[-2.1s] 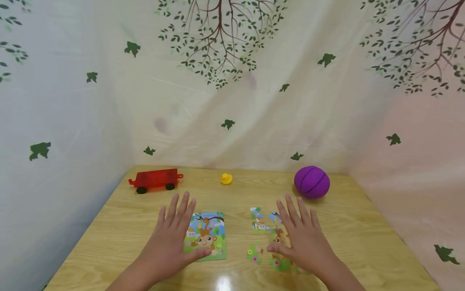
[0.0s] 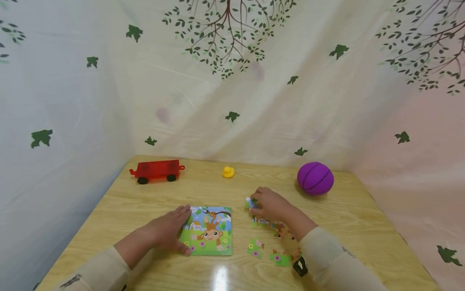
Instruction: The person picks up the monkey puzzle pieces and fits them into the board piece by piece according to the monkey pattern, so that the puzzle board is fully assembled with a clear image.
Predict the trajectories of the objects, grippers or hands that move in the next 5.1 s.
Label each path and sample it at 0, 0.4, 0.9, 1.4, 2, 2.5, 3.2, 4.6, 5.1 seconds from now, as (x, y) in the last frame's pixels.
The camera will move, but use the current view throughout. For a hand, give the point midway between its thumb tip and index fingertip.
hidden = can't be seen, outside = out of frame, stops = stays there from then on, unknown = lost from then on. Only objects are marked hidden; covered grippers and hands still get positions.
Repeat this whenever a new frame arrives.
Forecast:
sky and leaf corner piece: (251, 204) (225, 208) (206, 212) (201, 212) (196, 212) stops
monkey tail puzzle piece: (278, 212) (278, 212) (278, 212) (278, 212) (278, 212) (278, 212) (276, 211) (255, 205) (226, 210)
right hand: (250, 206) (225, 211) (212, 220) (211, 226) (197, 226) (218, 213) (273, 206) (258, 207) (225, 212)

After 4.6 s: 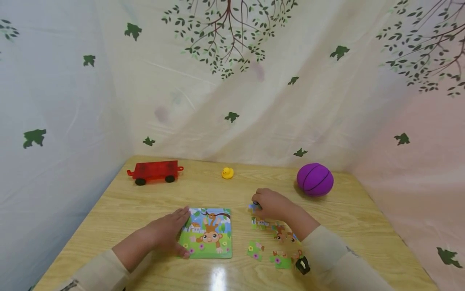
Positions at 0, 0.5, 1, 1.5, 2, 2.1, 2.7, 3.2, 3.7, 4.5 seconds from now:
monkey tail puzzle piece: (255, 207) (226, 212) (206, 216) (205, 216) (205, 216) (205, 216) (209, 216) stops
right hand: (258, 209) (225, 213) (206, 218) (203, 218) (203, 218) (203, 217) (227, 210) (259, 205) (286, 213) (294, 220)

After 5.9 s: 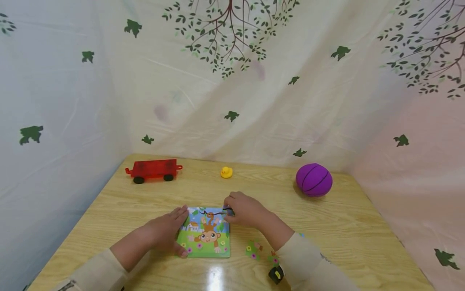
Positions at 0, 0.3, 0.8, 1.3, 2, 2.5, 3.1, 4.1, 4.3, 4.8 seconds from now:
tree branch corner piece: (228, 213) (220, 213) (218, 214) (218, 214) (224, 213) stops
little house puzzle piece: hidden hidden hidden hidden hidden (256, 221) (250, 222) (204, 225) (195, 226) (193, 228)
right hand: (227, 213) (218, 218) (215, 219) (215, 220) (235, 213) (255, 224) (251, 222) (204, 225) (198, 223) (196, 232)

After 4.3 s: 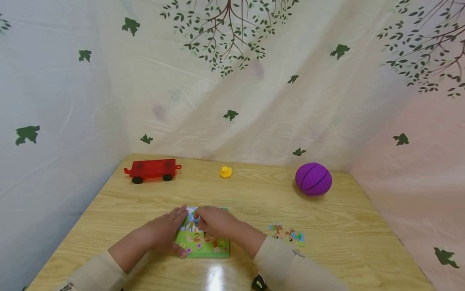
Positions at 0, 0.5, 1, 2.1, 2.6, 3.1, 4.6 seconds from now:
right hand: (197, 223) (195, 232) (197, 240) (193, 234) (193, 234) (194, 234) (275, 235)

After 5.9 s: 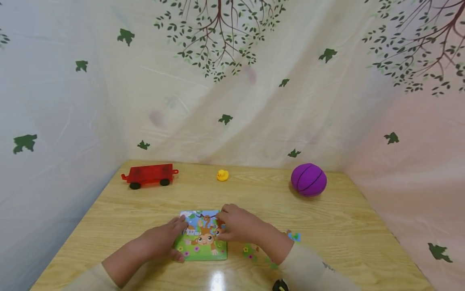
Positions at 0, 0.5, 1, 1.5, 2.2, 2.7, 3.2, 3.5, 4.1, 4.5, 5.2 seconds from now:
monkey face puzzle piece: (219, 229) (203, 234) stops
monkey ear and tree piece: (294, 236) (294, 236) (294, 236) (294, 236) (294, 236) (294, 236) (291, 235) (291, 235) (286, 235) (266, 227) (223, 231)
right hand: (219, 232) (205, 239) (203, 240) (202, 239) (232, 221) (271, 222) (289, 233) (289, 235) (282, 230) (265, 221) (219, 226)

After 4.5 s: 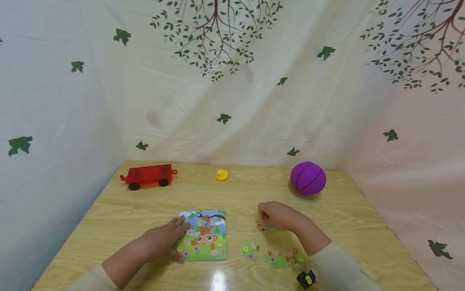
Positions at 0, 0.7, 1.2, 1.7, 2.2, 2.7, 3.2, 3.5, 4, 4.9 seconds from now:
monkey ear and tree piece: (266, 226) (223, 231) (216, 231) (216, 233) (215, 233) (215, 234) (216, 233) (216, 233) (216, 233) hidden
grass and flowers corner piece: (250, 251) (250, 251) (250, 251) (250, 251) (250, 251) (250, 251) (250, 251) (248, 249) (243, 251) (184, 247)
right hand: (264, 220) (219, 226) (214, 231) (213, 235) (212, 236) (211, 244) (241, 232) (251, 252) (246, 254) (191, 246)

